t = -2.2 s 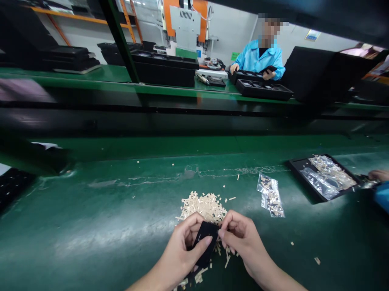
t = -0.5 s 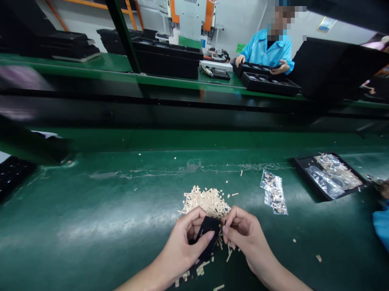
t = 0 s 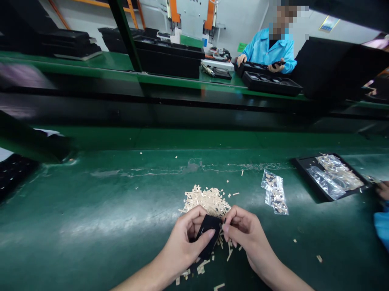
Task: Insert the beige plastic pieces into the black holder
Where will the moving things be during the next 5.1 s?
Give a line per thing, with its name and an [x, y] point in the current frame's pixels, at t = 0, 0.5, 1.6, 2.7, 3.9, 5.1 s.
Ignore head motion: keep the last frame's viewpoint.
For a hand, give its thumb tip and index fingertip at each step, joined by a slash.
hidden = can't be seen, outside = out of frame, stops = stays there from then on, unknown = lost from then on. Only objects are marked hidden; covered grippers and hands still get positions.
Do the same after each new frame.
left hand: [218, 229]/[211, 230] [218, 230]/[211, 230] [219, 231]/[211, 229] [216, 227]/[210, 224] [218, 230]/[211, 227] [222, 244]/[219, 211]
right hand: [220, 224]/[229, 229] [220, 222]/[228, 228] [219, 224]/[228, 229] [225, 216]/[225, 223] [221, 223]/[226, 229] [220, 235]/[227, 237]

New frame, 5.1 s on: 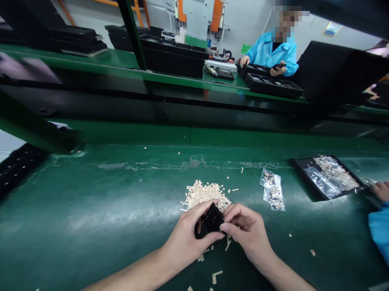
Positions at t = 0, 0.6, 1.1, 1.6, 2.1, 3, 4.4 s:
black plastic holder: [211, 221] [209, 223] [209, 223] [210, 225] [216, 232] [257, 128] [257, 128]
left hand: [221, 233]/[219, 204] [219, 233]/[225, 201] [212, 232]/[226, 200] [211, 230]/[226, 204] [211, 231]/[228, 206] [222, 133]/[221, 129] [231, 223]/[225, 230]
right hand: [220, 224]/[227, 227] [218, 234]/[225, 230] [219, 240]/[225, 232] [221, 243]/[225, 233] [223, 236]/[226, 236] [230, 218]/[229, 223] [230, 223]/[228, 226]

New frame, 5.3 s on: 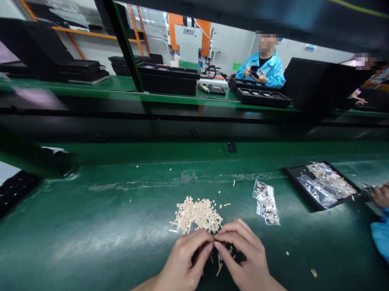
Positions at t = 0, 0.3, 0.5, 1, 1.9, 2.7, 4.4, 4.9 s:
small beige and dark strip: [214, 239] [213, 240] [215, 239] [213, 233] [214, 232] [212, 264] hidden hidden
left hand: [212, 245]/[214, 256] [211, 246]/[215, 254] [210, 244]/[215, 255] [212, 234]/[211, 245] [212, 235]/[209, 243] [207, 264]/[208, 262] [192, 196]/[195, 194] [151, 140]/[147, 134]
right hand: [222, 241]/[216, 243] [222, 244]/[215, 243] [224, 244]/[216, 245] [231, 229]/[224, 228] [233, 232]/[226, 232] [220, 260]/[215, 264] unknown

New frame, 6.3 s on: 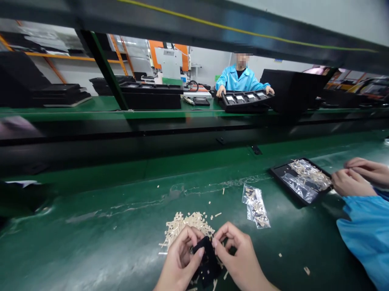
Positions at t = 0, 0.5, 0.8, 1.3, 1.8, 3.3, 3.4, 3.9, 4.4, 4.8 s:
black plastic holder: [207, 259] [203, 256] [204, 253] [204, 251] [206, 254] [197, 261] [198, 262] [202, 267] [194, 266] [188, 192]
left hand: [204, 247]/[195, 251] [205, 247]/[195, 251] [204, 247]/[195, 251] [203, 248]/[195, 251] [204, 250]/[195, 253] [209, 266]/[210, 234] [207, 267]/[211, 237] [211, 270]/[214, 242] [200, 253]/[203, 232] [184, 244]/[187, 218]
right hand: [213, 239]/[215, 245] [211, 241]/[214, 247] [211, 241]/[214, 247] [210, 241]/[214, 247] [211, 240]/[215, 247] [213, 262]/[218, 259] [213, 263]/[218, 261] [216, 248]/[221, 261] [213, 238]/[218, 253] [212, 241]/[213, 245]

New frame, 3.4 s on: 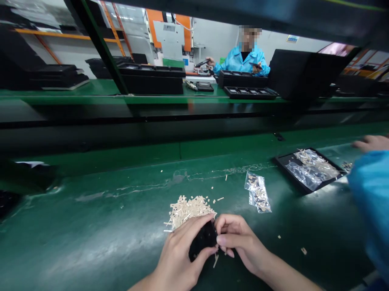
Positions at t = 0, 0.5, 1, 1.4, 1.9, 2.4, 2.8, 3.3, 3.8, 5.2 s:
black plastic holder: [204, 239] [207, 244] [200, 242] [193, 174] [189, 140] [195, 143] stops
small beige and dark strip: hidden hidden hidden hidden hidden hidden hidden [209, 223] [208, 223] [206, 212]
left hand: [210, 244]/[214, 219] [213, 247]/[218, 223] [204, 232]/[207, 214] [188, 224]/[191, 200] outside/[180, 278] unknown
right hand: [216, 241]/[221, 239] [219, 228]/[223, 240] [216, 220]/[221, 233] [215, 222]/[216, 226] [205, 143]/[203, 149] [235, 234]/[228, 235] [240, 231]/[233, 235] [211, 220]/[211, 224] [211, 222]/[210, 224] [224, 210]/[216, 211]

